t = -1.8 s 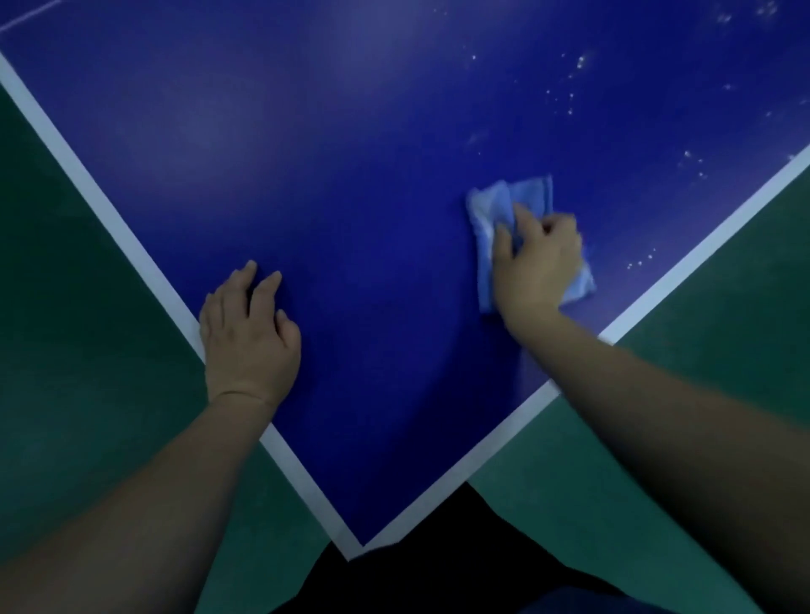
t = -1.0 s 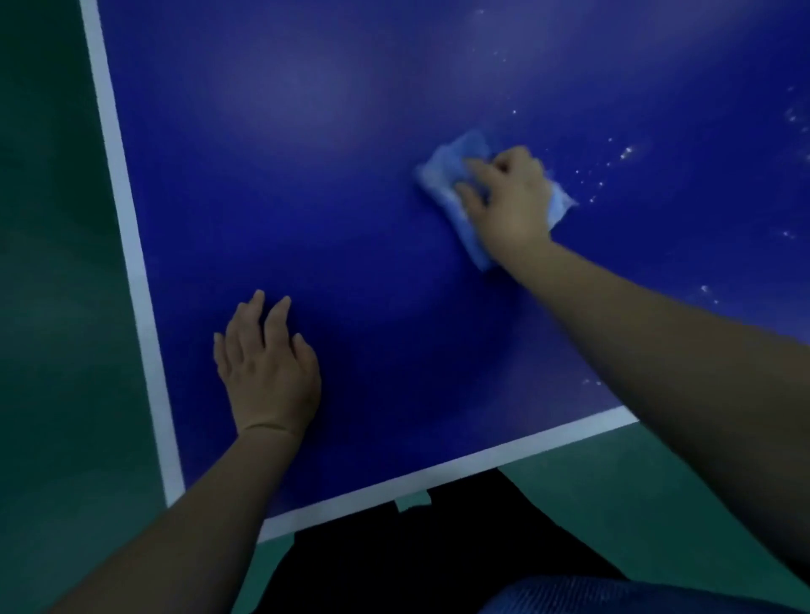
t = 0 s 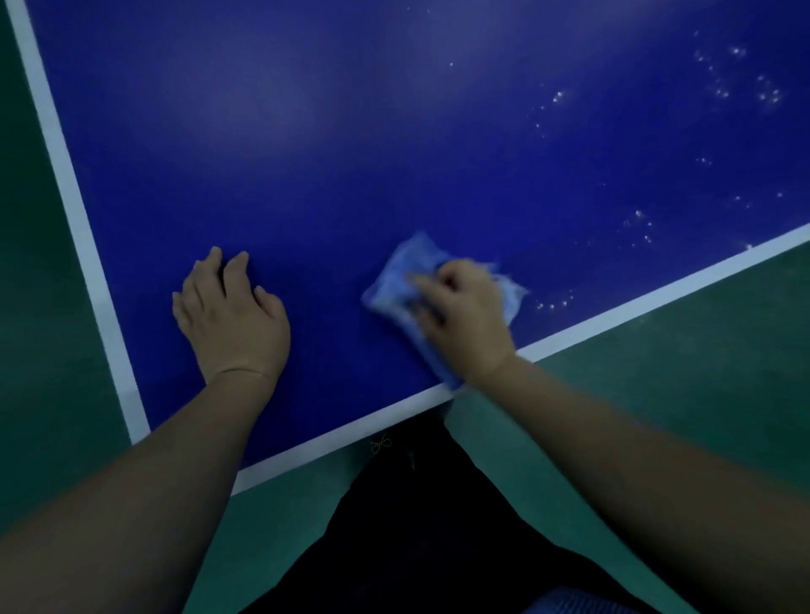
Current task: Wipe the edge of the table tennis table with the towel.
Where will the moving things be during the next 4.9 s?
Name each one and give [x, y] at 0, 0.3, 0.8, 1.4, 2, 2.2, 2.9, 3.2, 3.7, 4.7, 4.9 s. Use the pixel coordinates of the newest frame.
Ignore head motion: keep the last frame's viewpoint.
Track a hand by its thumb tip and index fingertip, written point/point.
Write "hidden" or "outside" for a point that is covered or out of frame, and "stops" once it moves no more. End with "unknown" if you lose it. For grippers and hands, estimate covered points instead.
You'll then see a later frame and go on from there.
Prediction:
blue towel: [438, 303] [432, 300] [520, 288] [573, 230] [571, 84] [508, 131] [511, 15] [459, 67] [454, 52] [471, 124] [555, 22]
left hand: [255, 291]/[236, 260] [253, 291]/[234, 258] [254, 292]/[235, 261] [375, 222]/[343, 196] [368, 225]/[335, 200] [366, 226]/[333, 202] [373, 223]/[335, 204] stops
right hand: [422, 303]/[419, 279] [414, 295]/[412, 271] [501, 277]/[503, 255] [551, 228]/[544, 207] [549, 73]/[549, 55] [491, 133]/[480, 118] [491, 0]/outside [439, 67]/[431, 50] [436, 47]/[429, 31] [451, 131]/[435, 115] [533, 9]/outside

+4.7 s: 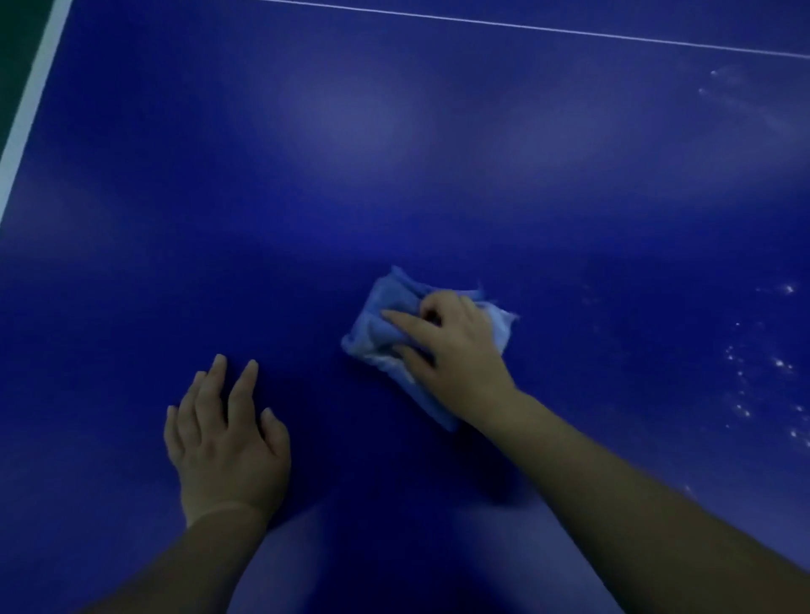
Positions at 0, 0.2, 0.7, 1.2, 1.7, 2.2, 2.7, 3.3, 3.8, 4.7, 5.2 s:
blue towel: [427, 339] [577, 255] [516, 385] [523, 478] [593, 561] [777, 531] [732, 402] [631, 363] [582, 308] [735, 421] [743, 494]
left hand: [264, 412]/[243, 368] [264, 410]/[241, 367] [259, 409]/[241, 366] [263, 411]/[248, 367] [272, 415]/[258, 370] [444, 433]/[432, 387] [450, 429]/[427, 385] [460, 431]/[428, 384] [458, 434]/[426, 387] stops
right hand: [401, 339]/[392, 313] [555, 235]/[570, 215] [493, 373]/[492, 346] [500, 466]/[500, 433] [580, 540]/[584, 507] [757, 504]/[776, 485] [711, 384]/[715, 359] [606, 358]/[608, 331] [559, 310]/[557, 282] [715, 400]/[732, 382] [722, 470]/[739, 450]

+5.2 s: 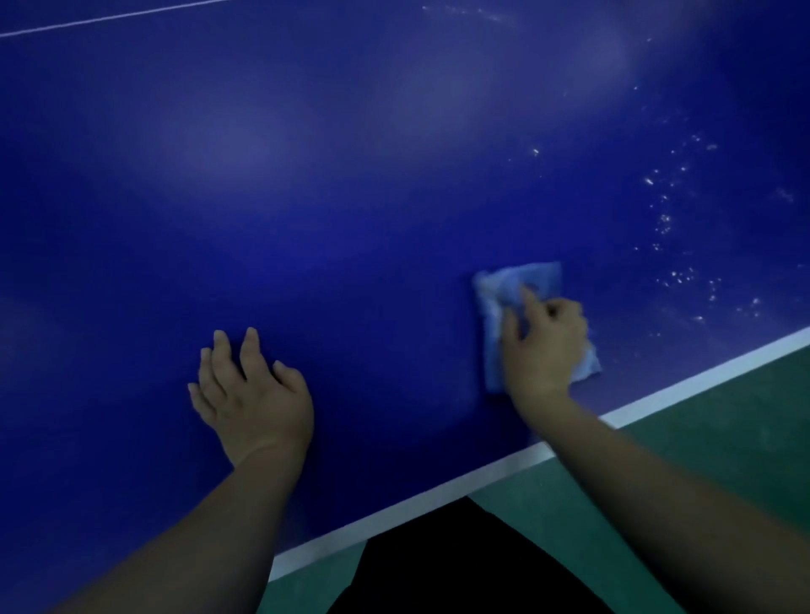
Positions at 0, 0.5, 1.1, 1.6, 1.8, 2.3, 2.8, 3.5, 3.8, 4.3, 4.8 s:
blue towel: [533, 327] [529, 363] [594, 314] [582, 249] [623, 208] [581, 177] [543, 168] [469, 60] [435, 78] [468, 45] [476, 36]
left hand: [273, 368]/[245, 337] [285, 368]/[259, 338] [447, 329]/[423, 298] [438, 333]/[414, 300] [440, 332]/[415, 301] [452, 330]/[417, 303] [409, 235]/[382, 211] [377, 173]/[349, 149] [383, 165]/[351, 149] stops
right hand: [512, 314]/[522, 293] [508, 353]/[512, 328] [575, 311]/[567, 290] [564, 248]/[557, 227] [605, 196]/[608, 177] [564, 166]/[568, 149] [524, 163]/[524, 147] [451, 49]/[449, 36] [417, 72]/[412, 57] [449, 31]/[452, 19] [461, 26]/[461, 16]

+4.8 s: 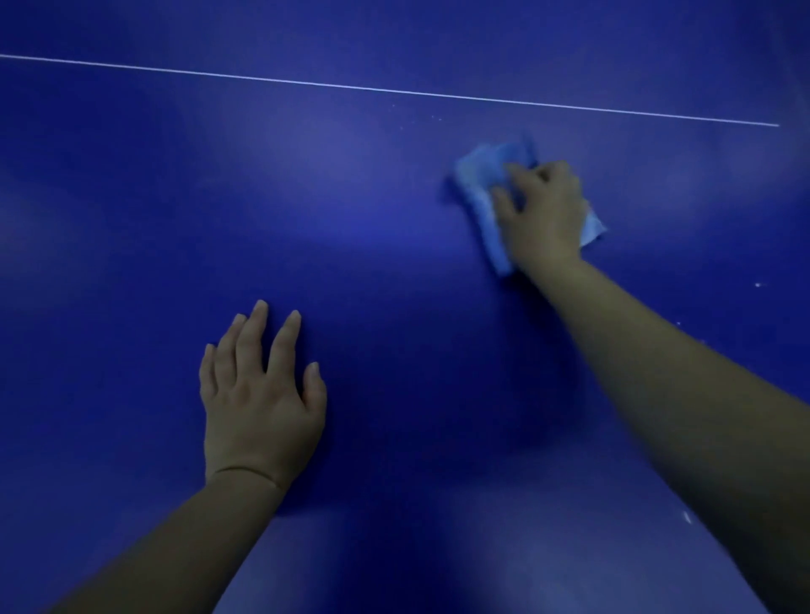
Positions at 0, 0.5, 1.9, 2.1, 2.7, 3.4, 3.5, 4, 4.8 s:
blue towel: [520, 204] [487, 244] [217, 188] [286, 188] [441, 183] [306, 289] [320, 357] [368, 450] [702, 361]
left hand: [309, 367]/[285, 320] [307, 364]/[286, 318] [305, 366]/[286, 320] [306, 365]/[287, 320] [300, 366]/[282, 326] [218, 491]/[209, 438] [213, 489]/[204, 440] [213, 492]/[206, 441] [439, 475]/[431, 426]
right hand: [502, 190]/[510, 172] [464, 233]/[468, 210] [186, 184]/[180, 161] [257, 182]/[249, 158] [415, 164]/[424, 147] [277, 287]/[268, 256] [289, 366]/[272, 342] [342, 459]/[325, 438] [686, 340]/[691, 321]

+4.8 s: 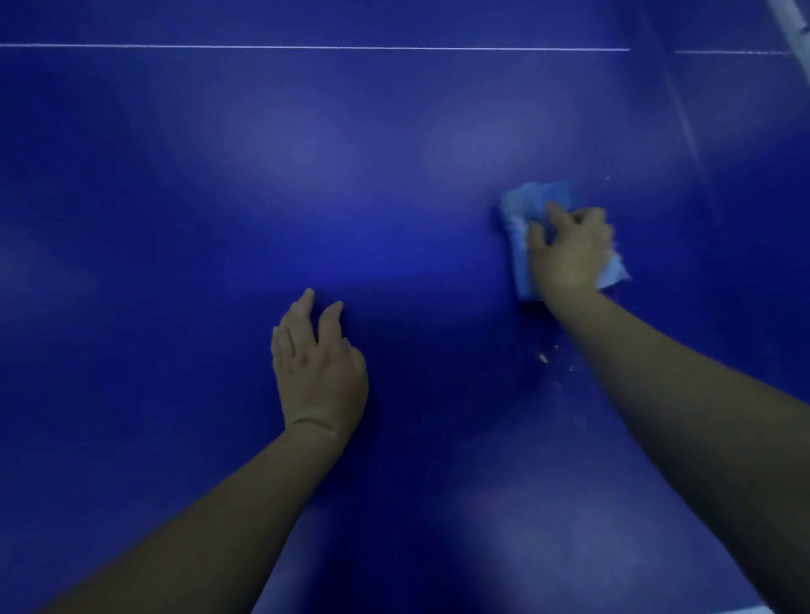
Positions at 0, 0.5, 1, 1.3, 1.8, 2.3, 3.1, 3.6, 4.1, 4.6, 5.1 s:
blue towel: [557, 242] [543, 216] [523, 222] [569, 170] [488, 295] [469, 323] [482, 364] [493, 397] [452, 458] [441, 439] [495, 447]
left hand: [338, 347]/[330, 310] [384, 329]/[359, 296] [386, 331]/[358, 296] [382, 330]/[357, 296] [384, 332]/[356, 299] [380, 334]/[357, 297] [454, 311]/[458, 305] [410, 371]/[417, 379] [390, 438]/[396, 438] [400, 418]/[398, 390] [442, 396]/[443, 396]
right hand: [538, 224]/[548, 212] [523, 205]/[525, 185] [505, 214]/[502, 194] [553, 151]/[561, 138] [470, 289]/[459, 270] [513, 312]/[512, 288] [509, 350]/[521, 288] [549, 421]/[564, 415] [529, 492]/[502, 482] [469, 451]/[477, 424] [554, 412]/[566, 409]

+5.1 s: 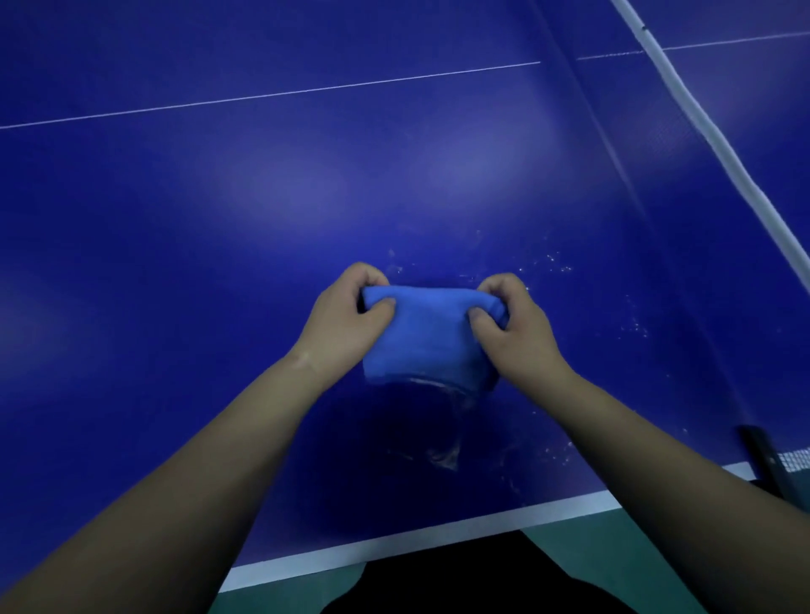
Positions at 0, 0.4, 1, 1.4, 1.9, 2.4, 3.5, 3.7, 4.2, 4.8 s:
blue towel: [430, 337] [447, 339] [490, 279] [458, 284] [457, 245] [447, 203] [369, 165] [362, 287] [406, 363] [423, 428]
left hand: [386, 301]/[386, 300] [346, 325]/[335, 302] [312, 358]/[297, 331] [309, 358]/[294, 332] [308, 358]/[292, 332] [308, 357]/[292, 332] [309, 360]/[293, 339] [308, 361]/[292, 339] [306, 361]/[293, 336] [279, 466]/[261, 432]
right hand: [474, 312]/[479, 304] [470, 323]/[461, 293] [476, 263]/[478, 249] [440, 278]/[431, 263] [437, 231]/[432, 215] [427, 182]/[426, 167] [350, 150]/[348, 141] [342, 291]/[327, 281] [382, 365]/[367, 362] [402, 430]/[385, 425]

